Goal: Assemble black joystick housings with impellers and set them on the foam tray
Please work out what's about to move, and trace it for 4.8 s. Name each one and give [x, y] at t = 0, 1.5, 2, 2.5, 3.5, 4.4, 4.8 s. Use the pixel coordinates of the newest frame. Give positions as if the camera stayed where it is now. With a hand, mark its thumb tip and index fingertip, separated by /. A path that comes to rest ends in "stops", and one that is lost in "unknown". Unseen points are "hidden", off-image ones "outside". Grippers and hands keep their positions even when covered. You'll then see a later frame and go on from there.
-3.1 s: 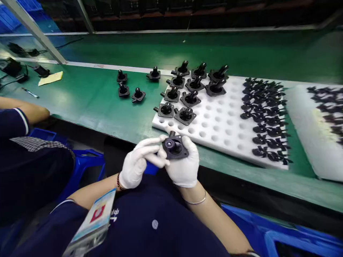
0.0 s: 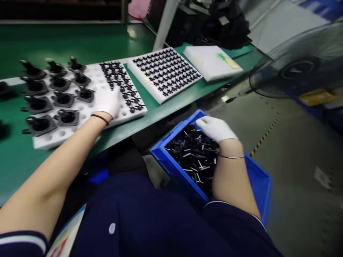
black joystick housing: hidden [18, 180] hidden hidden [67, 161] [79, 138] [75, 156]
small black impeller: hidden [66, 166] [72, 161] [73, 166] hidden hidden hidden
left hand: [126, 100]/[122, 96] [51, 164]/[70, 157] [63, 164]/[70, 156] [67, 168]/[71, 158] [67, 161]/[72, 155] [71, 181]/[49, 163] [85, 157]/[88, 148]
right hand: [198, 123]/[196, 125] [75, 151]/[71, 138] unknown

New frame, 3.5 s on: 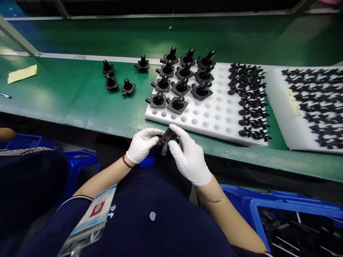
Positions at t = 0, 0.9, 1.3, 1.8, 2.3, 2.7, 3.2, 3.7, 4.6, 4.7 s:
black joystick housing: [168, 139] [198, 130] [181, 142] [172, 149] [207, 106] [202, 108] stops
left hand: [162, 138]/[160, 133] [162, 157]/[173, 136] [177, 145]/[176, 137] [178, 144]/[171, 139] [167, 126]/[166, 120] [154, 124]/[155, 120] [156, 127]/[158, 123] [215, 145]/[228, 142] [260, 125]/[249, 121] [263, 128]/[248, 122]
right hand: [169, 142]/[168, 126] [208, 126]/[188, 110] [184, 150]/[184, 126] [174, 140]/[172, 137] [210, 101]/[213, 107] [207, 111]/[208, 111] [199, 111]/[203, 101] outside [249, 209]/[250, 204] [250, 211]/[251, 206]

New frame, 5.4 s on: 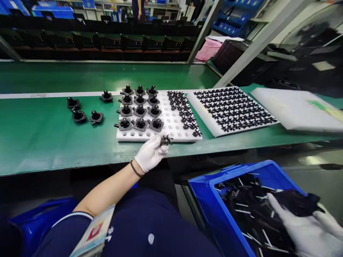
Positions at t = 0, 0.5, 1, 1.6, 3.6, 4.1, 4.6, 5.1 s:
black joystick housing: [297, 203] [188, 155] [169, 153] [170, 153] hidden hidden [141, 147] [136, 147]
small black impeller: [166, 140] [157, 149] [152, 152] [153, 151] hidden hidden hidden hidden
left hand: [166, 135]/[164, 134] [153, 144]/[155, 143] [148, 148]/[148, 145] [150, 149]/[149, 145] [104, 144]/[107, 145] [125, 147]/[123, 141] [146, 153]/[141, 142] [136, 152]/[132, 141]
right hand: [308, 211]/[313, 200] [194, 148]/[184, 138] [173, 147]/[167, 136] [176, 148]/[169, 137] unknown

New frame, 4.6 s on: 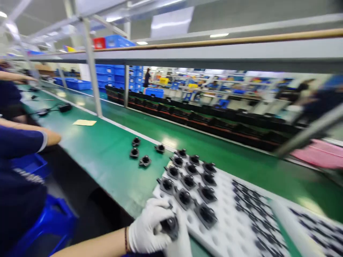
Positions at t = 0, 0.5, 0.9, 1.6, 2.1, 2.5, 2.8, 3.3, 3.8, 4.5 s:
black joystick housing: [170, 226] [164, 220] [165, 219] [161, 209] [160, 211] [161, 213] [161, 213] [167, 220] [168, 220] [173, 222]
left hand: [173, 241]/[173, 219] [162, 227]/[164, 208] [164, 226]/[167, 207] [163, 216]/[163, 197] [161, 215]/[163, 200] [162, 217]/[163, 201] [162, 219]/[163, 197] [161, 227]/[168, 209] [154, 224]/[157, 191] [174, 224]/[179, 222]
right hand: [174, 199]/[170, 199] [171, 201]/[158, 204] [174, 205]/[159, 201] [168, 194]/[158, 196] [168, 195]/[158, 198] [169, 197]/[157, 198] [169, 201]/[158, 198] [176, 205]/[163, 204] [174, 204]/[160, 202] [176, 207]/[164, 204]

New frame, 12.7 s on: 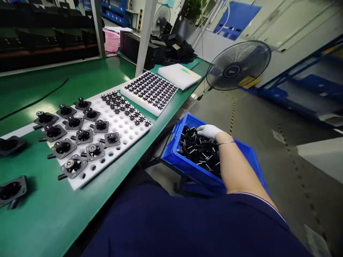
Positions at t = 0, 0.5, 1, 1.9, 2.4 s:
black joystick housing: hidden hidden [211, 130] [118, 157] [116, 153]
small black impeller: hidden hidden [132, 120] [109, 155] [86, 188]

